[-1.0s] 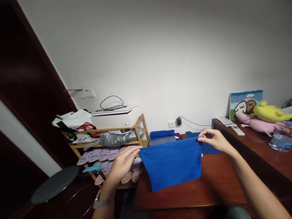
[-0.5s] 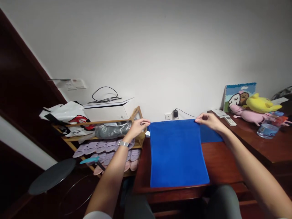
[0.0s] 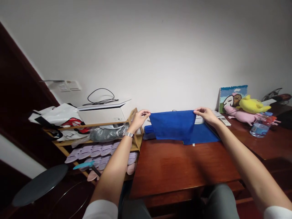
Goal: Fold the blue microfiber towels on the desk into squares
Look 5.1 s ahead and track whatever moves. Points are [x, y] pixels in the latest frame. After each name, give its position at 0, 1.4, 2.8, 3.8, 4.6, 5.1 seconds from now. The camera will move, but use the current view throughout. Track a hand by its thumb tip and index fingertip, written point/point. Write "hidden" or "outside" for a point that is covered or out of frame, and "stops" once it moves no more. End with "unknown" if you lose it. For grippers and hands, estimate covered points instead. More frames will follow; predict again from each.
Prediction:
blue microfiber towel: [173, 125] [175, 164] [174, 164] [174, 169] stops
left hand: [151, 114]/[150, 113] [152, 133]/[151, 133] [173, 151]/[175, 147] [163, 166]/[161, 159] [171, 156]/[171, 149] [172, 154]/[170, 148]
right hand: [194, 112]/[194, 112] [188, 129]/[189, 129] [177, 172]/[180, 164] [183, 155]/[184, 148] stops

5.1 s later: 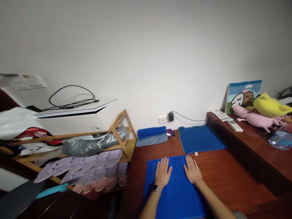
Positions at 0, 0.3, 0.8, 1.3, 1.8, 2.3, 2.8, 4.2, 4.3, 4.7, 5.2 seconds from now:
blue microfiber towel: [176, 185] [171, 186] [169, 180] [172, 186] [168, 182] [173, 187] [166, 185] [173, 188] [172, 187] [172, 187] [167, 186]
left hand: [170, 167]/[168, 158] [152, 168]/[150, 160] [186, 165]/[185, 156] [153, 168]/[151, 161] [183, 168]/[183, 159] [155, 172]/[153, 163] [180, 178]/[178, 166] [158, 204]/[156, 188] [150, 208]/[149, 192] [167, 197]/[165, 181] [186, 178]/[184, 168]
right hand: [185, 165]/[186, 157] [184, 165]/[186, 157] [185, 164]/[185, 156] [185, 163]/[186, 155] [185, 167]/[186, 159] [185, 166]/[186, 158] [190, 178]/[190, 168] [193, 193]/[193, 179] [193, 193]/[193, 179] [194, 197]/[194, 182] [186, 163]/[186, 155]

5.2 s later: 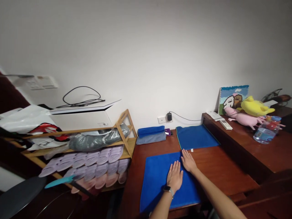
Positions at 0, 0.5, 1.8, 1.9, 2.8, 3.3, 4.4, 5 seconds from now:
blue microfiber towel: [165, 178] [165, 174] [165, 177] [173, 179] [164, 177] [169, 178] [168, 178] [165, 174]
left hand: [182, 170]/[181, 161] [183, 156]/[181, 150] [182, 167]/[180, 157] [172, 168]/[170, 159] [180, 172]/[177, 162] [155, 177]/[151, 167] [153, 186]/[149, 175] [175, 190]/[173, 176]
right hand: [182, 157]/[182, 151] [182, 159]/[180, 151] [182, 164]/[182, 156] [182, 163]/[183, 155] [185, 172]/[185, 163] [185, 172]/[186, 163] [187, 180]/[187, 170] [190, 193]/[189, 179]

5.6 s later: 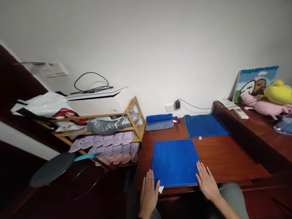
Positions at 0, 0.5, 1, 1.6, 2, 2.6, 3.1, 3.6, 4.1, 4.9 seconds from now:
left hand: [158, 181]/[152, 169] [155, 182]/[151, 171] [189, 146]/[187, 138] [159, 146]/[157, 140] [163, 146]/[161, 139] [166, 154]/[162, 147] [160, 155]/[156, 148] [187, 165]/[183, 154] [160, 166]/[154, 157] [162, 177]/[157, 166]
right hand: [195, 175]/[196, 163] [188, 146]/[188, 140] [187, 146]/[187, 140] [187, 145]/[188, 139] [188, 152]/[190, 145] [189, 153]/[190, 145] [192, 160]/[192, 151] [193, 161]/[193, 152] [194, 165]/[194, 155] [194, 172]/[195, 161]

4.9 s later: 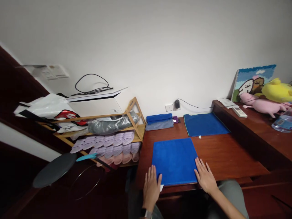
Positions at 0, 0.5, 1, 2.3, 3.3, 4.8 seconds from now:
blue microfiber towel: [175, 161] [173, 164] [182, 165] [205, 118] [205, 122] [205, 122]
right hand: [194, 170]/[195, 159] [201, 186]/[194, 176] [219, 170]/[210, 163] [223, 127]/[219, 128] [186, 160]/[180, 160] [161, 95]/[158, 85]

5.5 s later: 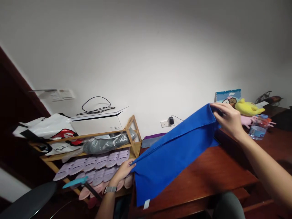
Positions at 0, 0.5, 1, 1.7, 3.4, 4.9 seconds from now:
blue microfiber towel: [173, 153] [177, 166] [180, 175] [178, 178] [175, 178] [186, 179]

